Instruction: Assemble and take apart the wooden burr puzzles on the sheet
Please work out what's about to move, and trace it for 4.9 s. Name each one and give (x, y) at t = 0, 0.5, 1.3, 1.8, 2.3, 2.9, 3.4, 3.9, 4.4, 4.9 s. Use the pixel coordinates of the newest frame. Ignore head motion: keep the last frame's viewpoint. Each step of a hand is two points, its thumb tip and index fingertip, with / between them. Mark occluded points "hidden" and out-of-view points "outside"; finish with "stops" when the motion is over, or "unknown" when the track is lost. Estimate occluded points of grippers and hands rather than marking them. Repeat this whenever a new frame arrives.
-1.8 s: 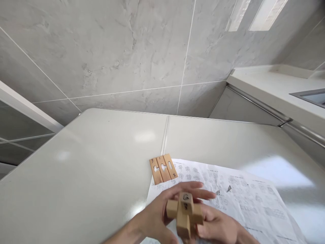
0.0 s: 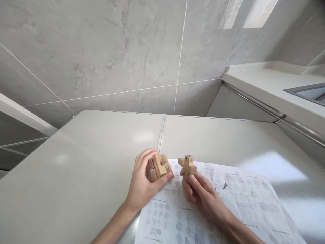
notched wooden bar marked G: (188, 167) (190, 167) (174, 181) (173, 183) (188, 168) (187, 167) (187, 167) (185, 168) (176, 178) (178, 174)
notched light wooden bar: (160, 165) (175, 194) (166, 190) stops
notched light wooden bar: (187, 165) (191, 163) (175, 185) (176, 183) (175, 183) (176, 201) (168, 197) stops
flat notched wooden plate marked 3: (151, 171) (151, 171) (151, 171) (151, 171) (151, 171) (151, 171) (151, 171) (151, 171) (154, 178) (153, 173)
left hand: (170, 173)/(161, 155) (174, 206)/(182, 183) (186, 199)/(179, 169) (185, 197)/(174, 174) (183, 199)/(176, 173) (168, 215)/(187, 192) (169, 202)/(182, 178) (166, 177)/(169, 162) (152, 160)/(158, 154) (147, 156)/(153, 153)
right hand: (190, 176)/(184, 182) (190, 173)/(182, 173) (176, 193)/(173, 197) (180, 190)/(175, 187) (187, 174)/(185, 181) (188, 173)/(185, 181) (189, 173)/(185, 182) (186, 175)/(185, 185) (177, 186)/(176, 191) (179, 182)/(175, 185)

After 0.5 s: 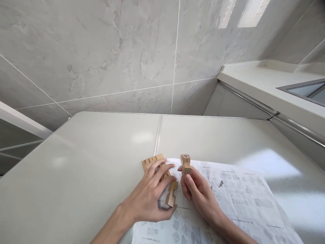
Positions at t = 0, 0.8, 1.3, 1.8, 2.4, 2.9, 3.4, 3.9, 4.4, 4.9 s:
notched wooden bar marked G: (186, 167) (170, 181) (169, 183) (184, 167) (183, 167) (183, 167) (180, 168) (172, 178) (174, 174) (173, 175)
notched light wooden bar: (171, 194) (162, 190) stops
notched light wooden bar: (186, 163) (171, 185) (171, 183) (171, 183) (172, 202) (165, 197) stops
flat notched wooden plate marked 3: (145, 164) (145, 164) (145, 164) (145, 164) (145, 164) (145, 164) (145, 164) (149, 180) (150, 174) (150, 174)
left hand: (170, 206)/(178, 183) (181, 199)/(175, 169) (180, 197)/(170, 174) (179, 198)/(172, 173) (164, 216)/(183, 191) (166, 202)/(178, 178) (162, 177)/(164, 162) (148, 160)/(154, 155) (143, 157)/(149, 154) (143, 162)/(153, 156)
right hand: (185, 172)/(178, 173) (172, 193)/(169, 197) (176, 190)/(171, 187) (183, 174)/(181, 181) (184, 173)/(181, 181) (184, 173)/(181, 182) (182, 175)/(181, 185) (172, 186)/(172, 191) (175, 182)/(171, 185) (176, 182)/(174, 189)

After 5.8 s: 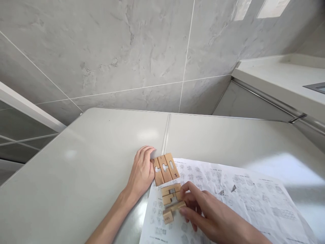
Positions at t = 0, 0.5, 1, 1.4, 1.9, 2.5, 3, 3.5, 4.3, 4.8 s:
notched wooden bar marked G: (174, 211) (175, 206) (174, 206) (174, 208) (173, 204) stops
flat notched wooden plate marked 3: (157, 172) (157, 172) (157, 172) (157, 172) (157, 172) (157, 172) (157, 172) (156, 170) (155, 166) (154, 165)
flat notched wooden plate marked 1: (165, 169) (165, 169) (165, 169) (165, 169) (165, 169) (165, 169) (165, 169) (165, 169) (161, 162) (161, 162)
flat wooden plate with oval slot: (172, 166) (172, 166) (172, 166) (172, 166) (172, 166) (172, 166) (172, 166) (172, 166) (169, 159) (168, 159)
left hand: (148, 162)/(157, 150) (148, 161)/(157, 151) (148, 161)/(157, 151) (149, 160)/(158, 151) (149, 161)/(158, 151) (159, 162)/(166, 157) (167, 171)/(178, 167) (169, 169)/(178, 163) (168, 172)/(171, 158) (169, 171)/(168, 158)
right hand: (182, 207)/(183, 206) (182, 203)/(190, 211) (181, 201)/(189, 209) (181, 213)/(191, 209) (182, 211)/(188, 207) (240, 194)/(244, 202) (262, 191)/(260, 198) (254, 190)/(255, 198) (250, 187)/(253, 200) (249, 188)/(253, 200)

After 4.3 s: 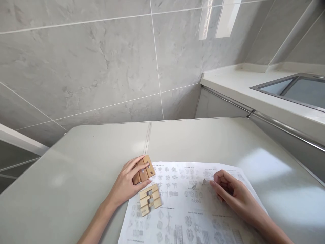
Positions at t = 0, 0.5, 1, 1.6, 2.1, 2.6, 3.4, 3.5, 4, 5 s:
flat notched wooden plate marked 3: (136, 176) (135, 174) (135, 177) (134, 176) (134, 177) (133, 178) (129, 177) (130, 177) (134, 173) (199, 195)
flat notched wooden plate marked 1: (142, 171) (142, 171) (141, 171) (140, 172) (140, 172) (139, 174) (135, 172) (135, 171) (140, 168) (207, 188)
flat wooden plate with oval slot: (149, 166) (148, 166) (147, 166) (147, 167) (146, 167) (145, 168) (140, 166) (140, 165) (145, 163) (219, 188)
left hand: (148, 179)/(150, 165) (148, 178)/(147, 165) (147, 175)/(147, 164) (147, 178)/(145, 166) (148, 178)/(145, 167) (146, 177)/(144, 166) (140, 175)/(138, 163) (140, 175)/(137, 163) (147, 174)/(145, 160) (219, 213)/(208, 180)
right hand: (211, 180)/(217, 191) (210, 180)/(217, 191) (211, 181)/(216, 191) (210, 181)/(214, 191) (209, 183)/(214, 191) (209, 183)/(213, 190) (207, 183)/(212, 189) (207, 182)/(212, 189) (208, 184)/(214, 190) (213, 181)/(199, 183)

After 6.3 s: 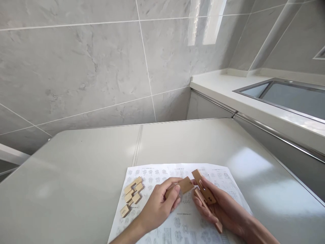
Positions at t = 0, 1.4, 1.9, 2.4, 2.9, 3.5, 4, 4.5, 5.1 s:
flat notched wooden plate marked 3: (180, 188) (181, 199) (183, 201) (184, 202) (184, 202) (184, 202) (184, 204) (183, 195) (179, 187)
flat notched wooden plate marked 1: (208, 210) (200, 216) (194, 222) (194, 225) (194, 226) (194, 224) (193, 225) (200, 220) (207, 212)
flat wooden plate with oval slot: (204, 187) (198, 194) (200, 200) (201, 202) (201, 202) (201, 201) (200, 203) (197, 195) (190, 185)
left hand: (181, 185)/(186, 189) (185, 194)/(183, 200) (185, 198)/(183, 202) (185, 198)/(182, 202) (187, 198)/(184, 204) (187, 198)/(184, 203) (188, 200)/(186, 206) (184, 189)/(183, 197) (177, 184)/(178, 193)
right hand: (197, 177)/(193, 192) (194, 192)/(186, 185) (187, 202)/(184, 187) (185, 205)/(185, 187) (186, 207)/(186, 185) (187, 203)/(186, 184) (186, 207)/(185, 183) (190, 199)/(186, 182) (194, 187)/(184, 182)

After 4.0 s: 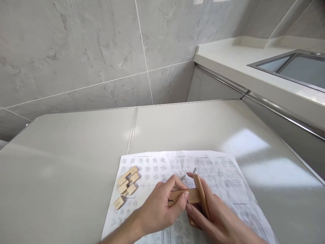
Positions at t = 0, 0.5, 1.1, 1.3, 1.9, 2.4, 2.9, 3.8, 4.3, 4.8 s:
flat notched wooden plate marked 3: (184, 197) (183, 189) (179, 181) (180, 180) (180, 182) (170, 172) (174, 173) (173, 171) (175, 172) (179, 176)
flat notched wooden plate marked 1: (193, 220) (202, 217) (210, 207) (208, 210) (203, 213) (208, 206) (211, 190) (211, 178) (211, 172) (207, 181)
flat wooden plate with oval slot: (202, 196) (199, 188) (191, 176) (187, 179) (184, 182) (173, 170) (177, 169) (176, 167) (177, 167) (181, 172)
left hand: (188, 193)/(185, 198) (184, 183)/(182, 190) (177, 178)/(178, 186) (178, 178)/(178, 187) (178, 177)/(175, 185) (168, 166)/(174, 176) (172, 170)/(181, 173) (174, 171)/(182, 176) (175, 174)/(184, 176) (180, 177)/(190, 180)
right hand: (186, 201)/(184, 173) (193, 196)/(185, 172) (197, 182)/(182, 172) (195, 186)/(180, 179) (194, 192)/(181, 185) (198, 186)/(201, 211) (210, 167)/(205, 189) (211, 167)/(201, 163) (210, 169)/(200, 172) (201, 180)/(194, 177)

